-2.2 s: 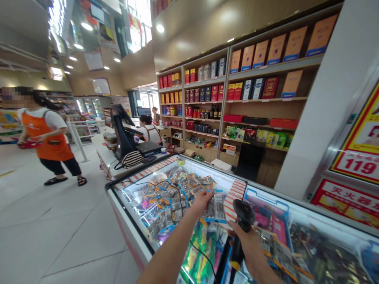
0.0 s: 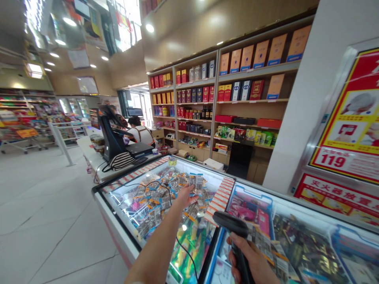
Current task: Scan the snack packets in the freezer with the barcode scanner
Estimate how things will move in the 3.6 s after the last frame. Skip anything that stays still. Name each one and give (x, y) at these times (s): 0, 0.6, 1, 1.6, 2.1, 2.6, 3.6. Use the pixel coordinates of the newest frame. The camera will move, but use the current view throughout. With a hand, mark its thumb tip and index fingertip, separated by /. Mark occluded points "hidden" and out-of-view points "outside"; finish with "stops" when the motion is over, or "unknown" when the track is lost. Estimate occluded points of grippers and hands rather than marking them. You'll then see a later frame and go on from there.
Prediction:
clear snack packet with blue edges: (196, 184) (199, 186) (200, 186) (198, 187) (198, 187) (196, 188) (201, 191)
left hand: (195, 185)/(194, 183) (198, 188)/(197, 186) (198, 188)/(198, 186) (196, 189)/(196, 187) (196, 190)/(195, 187) (194, 189)/(194, 189) (199, 190)/(199, 191)

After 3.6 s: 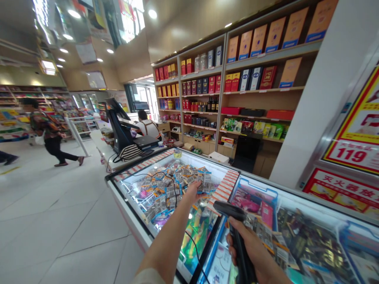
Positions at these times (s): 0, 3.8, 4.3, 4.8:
black handheld barcode scanner: (234, 220) hidden hidden (214, 212)
left hand: (202, 181)/(201, 181) (157, 198)/(156, 194) (169, 203)/(163, 197) (161, 194)/(161, 194)

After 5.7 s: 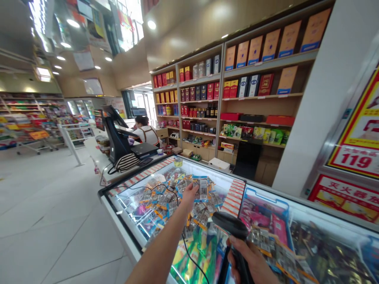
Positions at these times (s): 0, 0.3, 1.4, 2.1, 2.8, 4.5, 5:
black handheld barcode scanner: (234, 234) (236, 232) (238, 231) (240, 232) (242, 230) hidden hidden
clear snack packet with blue edges: (200, 188) (202, 186) (204, 185) (206, 185) (209, 185) hidden hidden
left hand: (200, 185)/(200, 183) (203, 183)/(203, 182) (205, 183)/(204, 181) (206, 183)/(206, 181) (210, 182)/(208, 181) (179, 217)/(183, 216) unknown
right hand: (229, 235)/(229, 250) (231, 232)/(231, 252) (233, 230)/(230, 245) (235, 229)/(234, 244) (237, 227)/(236, 244) unknown

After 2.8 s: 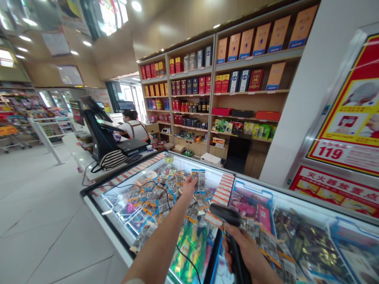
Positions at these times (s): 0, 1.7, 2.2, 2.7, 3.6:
black handheld barcode scanner: (229, 223) hidden hidden (199, 208) (214, 223)
left hand: (199, 177)/(198, 176) (168, 214)/(173, 212) unknown

